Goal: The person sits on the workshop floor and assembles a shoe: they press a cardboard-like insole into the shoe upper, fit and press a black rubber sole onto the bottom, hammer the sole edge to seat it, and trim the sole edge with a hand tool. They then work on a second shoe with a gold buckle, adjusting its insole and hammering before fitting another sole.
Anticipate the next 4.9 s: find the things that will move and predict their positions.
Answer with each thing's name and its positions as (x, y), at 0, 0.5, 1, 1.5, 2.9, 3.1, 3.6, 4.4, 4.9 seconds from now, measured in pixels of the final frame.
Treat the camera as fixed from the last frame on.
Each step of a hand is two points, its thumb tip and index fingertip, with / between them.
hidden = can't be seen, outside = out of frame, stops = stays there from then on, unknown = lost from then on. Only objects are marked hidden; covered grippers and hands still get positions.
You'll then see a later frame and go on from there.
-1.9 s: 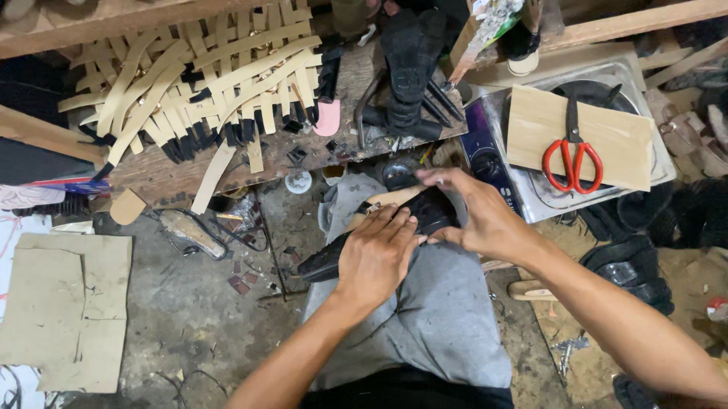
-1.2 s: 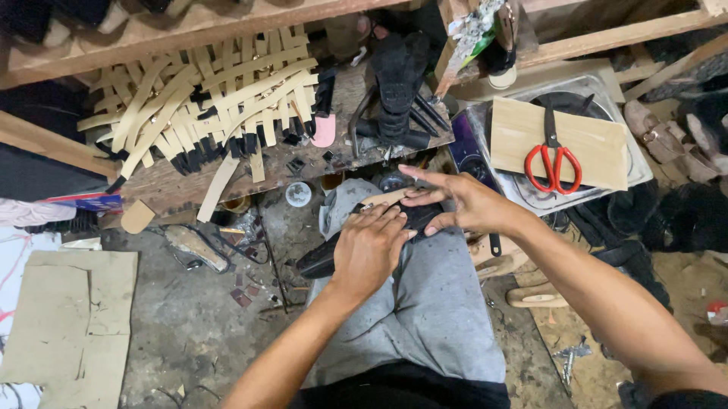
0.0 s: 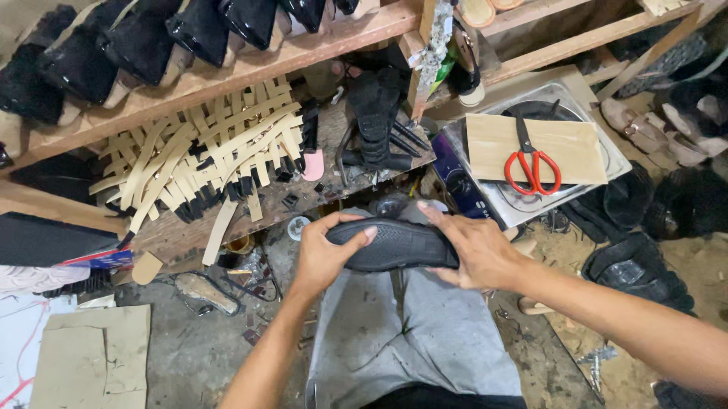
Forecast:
black shoe with gold buckle: (394, 244) (395, 228) (376, 227) (363, 226) (351, 280) (336, 267) (284, 231) (295, 209) (305, 215)
cobbler's hammer with black handle: (355, 158) (355, 158) (355, 158) (355, 158) (355, 158) (355, 158) (355, 140) (353, 139) (342, 162)
left hand: (371, 233)/(366, 223) (369, 213)/(361, 201) (374, 234)/(352, 193) (371, 247)/(349, 210) (356, 295)/(347, 266) (331, 275)/(327, 249) (241, 207)/(246, 192) (280, 187)/(258, 164) (292, 200)/(270, 177)
right hand: (433, 271)/(424, 200) (431, 255)/(437, 186) (390, 257)/(411, 185) (358, 238)/(356, 200) (363, 302)/(339, 270) (346, 278)/(319, 248) (344, 162)/(332, 144) (353, 155)/(335, 143) (343, 169)/(321, 155)

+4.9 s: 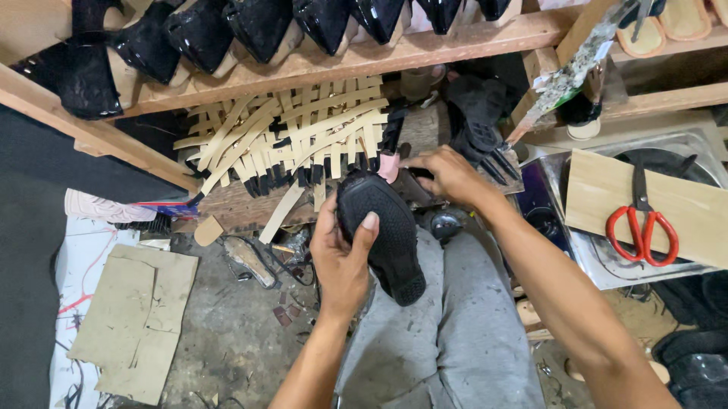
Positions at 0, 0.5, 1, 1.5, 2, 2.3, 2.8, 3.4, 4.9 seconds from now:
black shoe with gold buckle: (382, 236) (385, 244) (450, 387) outside (451, 398) (452, 394) (450, 376) (453, 374) (513, 331)
cobbler's hammer with black handle: (421, 176) (423, 168) outside (592, 398) (544, 403) (542, 389) (532, 359) (522, 340) outside
left hand: (372, 218)/(354, 187) (371, 232)/(350, 201) (452, 347)/(440, 303) (477, 333)/(477, 309) (450, 279)/(489, 311) (450, 278)/(483, 312) (444, 273)/(478, 306) (448, 275)/(480, 309) (538, 252)/(571, 285)
right hand: (420, 184)/(401, 164) (422, 163)/(411, 130) (537, 387)/(536, 361) (558, 366)/(547, 342) (522, 378)/(505, 358) (513, 374)/(500, 357) (502, 341)/(492, 330) (498, 322)/(488, 310) outside/(596, 385)

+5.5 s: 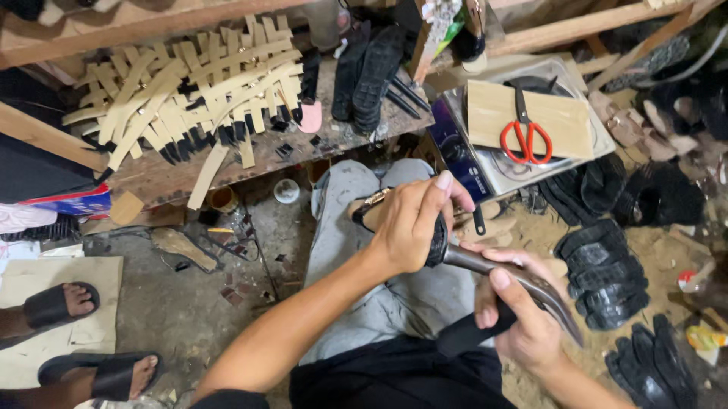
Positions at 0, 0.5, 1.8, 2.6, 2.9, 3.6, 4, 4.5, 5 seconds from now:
black shoe with gold buckle: (404, 225) (401, 230) (393, 256) (393, 249) (394, 248) (399, 248) stops
cobbler's hammer with black handle: (504, 290) (514, 297) (482, 330) (502, 339) (492, 316) (483, 288) (482, 270) (470, 255) (470, 237)
left hand: (444, 176)/(465, 210) (446, 198)/(465, 225) (393, 250)/(370, 231) (411, 268)/(375, 255) (414, 268)/(376, 258) (420, 270)/(381, 257) stops
right hand: (492, 277)/(487, 260) (496, 279)/(485, 259) (483, 324)/(469, 301) (470, 324)/(463, 313) (464, 304)/(458, 292) (463, 270)/(456, 264) (456, 257)/(449, 255) (447, 237)/(439, 237) (437, 228)/(436, 225)

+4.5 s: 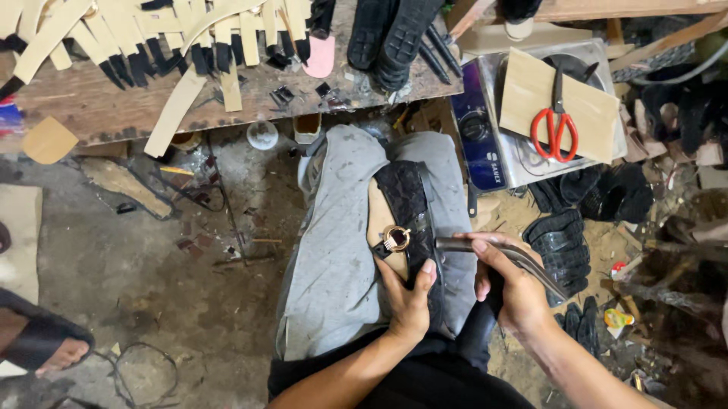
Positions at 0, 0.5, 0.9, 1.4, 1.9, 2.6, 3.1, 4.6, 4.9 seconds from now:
black shoe with gold buckle: (405, 233) (405, 236) (408, 237) (407, 243) (401, 279) (400, 276) (398, 280) (405, 265) (407, 262)
cobbler's hammer with black handle: (496, 266) (501, 248) (492, 244) (506, 204) (491, 277) (489, 275) (490, 273) (498, 229) (504, 219)
left hand: (429, 266)/(382, 238) (428, 269)/(382, 242) (429, 268)/(383, 240) (425, 269)/(404, 239) (410, 219)/(420, 205) (416, 208)/(426, 218) (414, 209)/(426, 220) (423, 209)/(433, 224) (423, 208)/(434, 222)
right hand: (475, 242)/(461, 237) (466, 231)/(461, 224) (474, 220)/(463, 215) (465, 202)/(456, 199) (485, 262)/(463, 250) (465, 265)/(457, 254) (471, 258)/(458, 249) (468, 235)/(460, 224) (469, 230)/(457, 218)

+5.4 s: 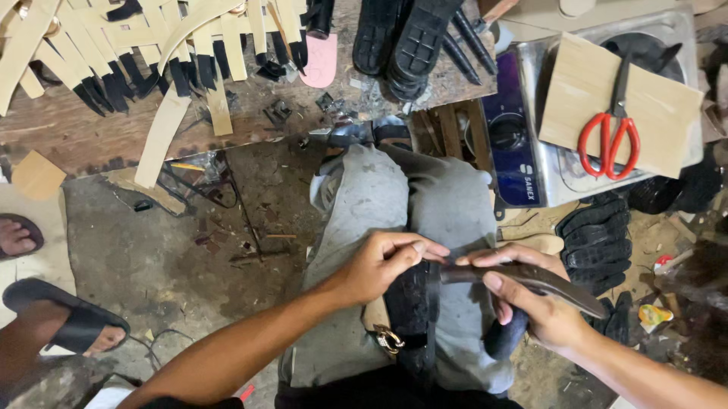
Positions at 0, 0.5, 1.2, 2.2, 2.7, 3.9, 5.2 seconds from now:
black shoe with gold buckle: (407, 316) (406, 306) (492, 358) (464, 312) (440, 336) (422, 257) (422, 259)
cobbler's hammer with black handle: (515, 289) (513, 256) (551, 364) (561, 379) (534, 370) (514, 339) (507, 296)
left hand: (422, 249)/(442, 253) (416, 235)/(441, 237) (503, 342)/(501, 336) (475, 386)/(475, 383) (411, 345)/(405, 306) (422, 294)/(412, 276) (423, 296)/(417, 278)
right hand: (490, 280)/(479, 267) (479, 252)/(468, 241) (567, 355)/(551, 328) (546, 380)/(530, 351) (523, 373)/(506, 347) (499, 325)/(483, 315) (488, 275)/(480, 266)

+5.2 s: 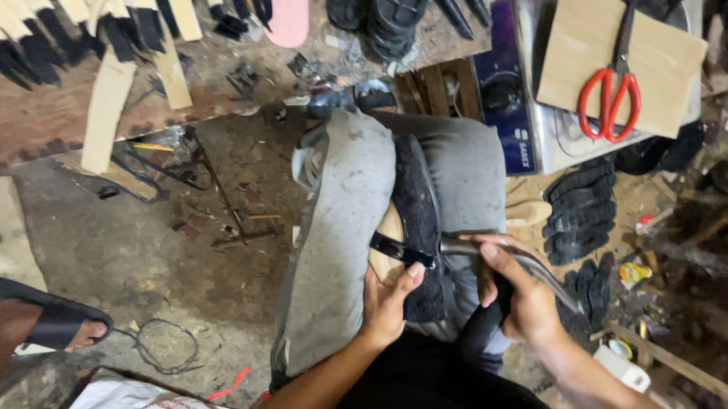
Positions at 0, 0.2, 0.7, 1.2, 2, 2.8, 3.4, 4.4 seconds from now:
black shoe with gold buckle: (412, 233) (412, 232) (415, 236) (419, 243) (411, 264) (397, 288) (403, 281) (404, 283)
cobbler's hammer with black handle: (503, 268) (513, 259) (510, 240) (516, 206) (518, 238) (500, 287) (500, 263) (548, 187)
left hand: (415, 271)/(407, 252) (414, 268)/(409, 253) (416, 271)/(412, 251) (421, 278)/(390, 242) (402, 292)/(381, 239) (393, 177)/(428, 212) (395, 180)/(431, 216) (399, 185)/(426, 215)
right hand: (482, 247)/(473, 238) (480, 244)/(472, 232) (488, 224)/(477, 214) (475, 199)/(474, 186) (508, 219)/(483, 210) (465, 276)/(457, 259) (473, 247)/(461, 236) (464, 205)/(453, 189)

